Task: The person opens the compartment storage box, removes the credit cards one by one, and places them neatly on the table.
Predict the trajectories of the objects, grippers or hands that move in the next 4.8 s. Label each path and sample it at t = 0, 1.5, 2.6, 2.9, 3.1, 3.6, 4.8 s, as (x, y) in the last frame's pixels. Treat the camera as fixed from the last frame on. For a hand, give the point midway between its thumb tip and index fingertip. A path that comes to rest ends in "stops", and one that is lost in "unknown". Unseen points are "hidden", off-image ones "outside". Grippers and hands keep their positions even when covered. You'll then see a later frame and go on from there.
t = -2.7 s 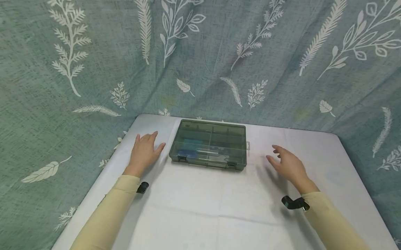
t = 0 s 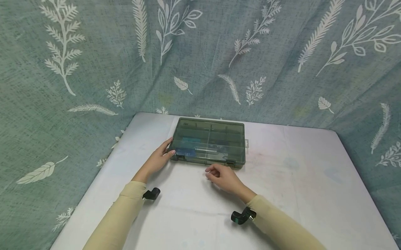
right hand: (198, 173) (174, 167) (170, 160) stops

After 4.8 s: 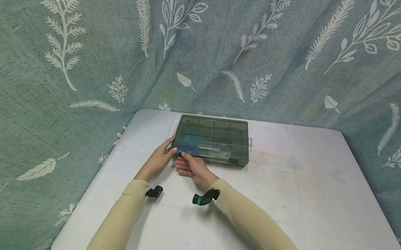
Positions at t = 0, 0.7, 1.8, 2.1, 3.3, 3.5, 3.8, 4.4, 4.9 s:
right hand: (172, 156) (172, 160) (184, 160) (187, 160) (206, 162) (209, 163) (214, 162) (220, 161) (220, 164)

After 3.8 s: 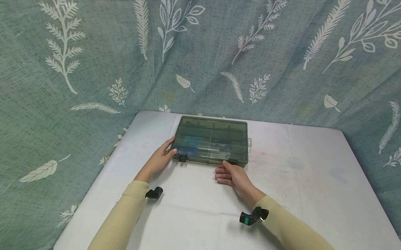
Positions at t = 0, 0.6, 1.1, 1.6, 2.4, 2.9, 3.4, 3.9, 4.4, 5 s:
right hand: (213, 163) (220, 162) (219, 164) (219, 166) (229, 169) (237, 165) (238, 153) (237, 154) stops

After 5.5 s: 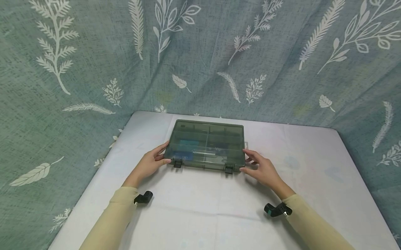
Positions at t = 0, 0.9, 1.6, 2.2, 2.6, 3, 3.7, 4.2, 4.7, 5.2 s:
translucent green compartment storage box: (206, 146) (206, 149) (208, 153) (209, 158) (208, 162) (208, 167) (208, 170) (208, 169) (208, 167) (208, 165)
left hand: (163, 150) (163, 151) (163, 151) (161, 150) (159, 149) (158, 146) (157, 137) (157, 127) (158, 115) (160, 110)
right hand: (234, 159) (238, 158) (242, 159) (244, 162) (246, 162) (249, 159) (251, 151) (253, 138) (253, 126) (251, 120)

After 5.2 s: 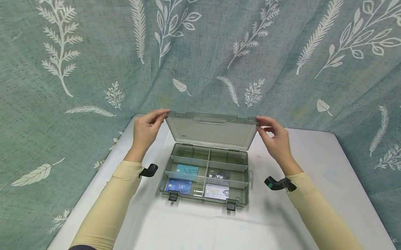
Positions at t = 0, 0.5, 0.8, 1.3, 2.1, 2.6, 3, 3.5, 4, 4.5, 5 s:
left hand: (161, 113) (164, 111) (165, 111) (165, 110) (167, 115) (169, 119) (168, 123) (170, 130) (170, 132) (171, 134) (170, 135)
right hand: (250, 123) (248, 119) (248, 118) (248, 120) (245, 128) (244, 130) (241, 134) (239, 138) (239, 142) (238, 145) (238, 146)

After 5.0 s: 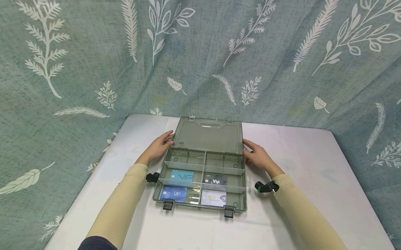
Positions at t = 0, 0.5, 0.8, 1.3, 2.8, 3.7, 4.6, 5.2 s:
left hand: (166, 136) (166, 138) (164, 141) (163, 145) (161, 169) stops
right hand: (235, 145) (235, 146) (236, 146) (236, 148) (228, 167) (221, 175) (219, 173) (218, 169)

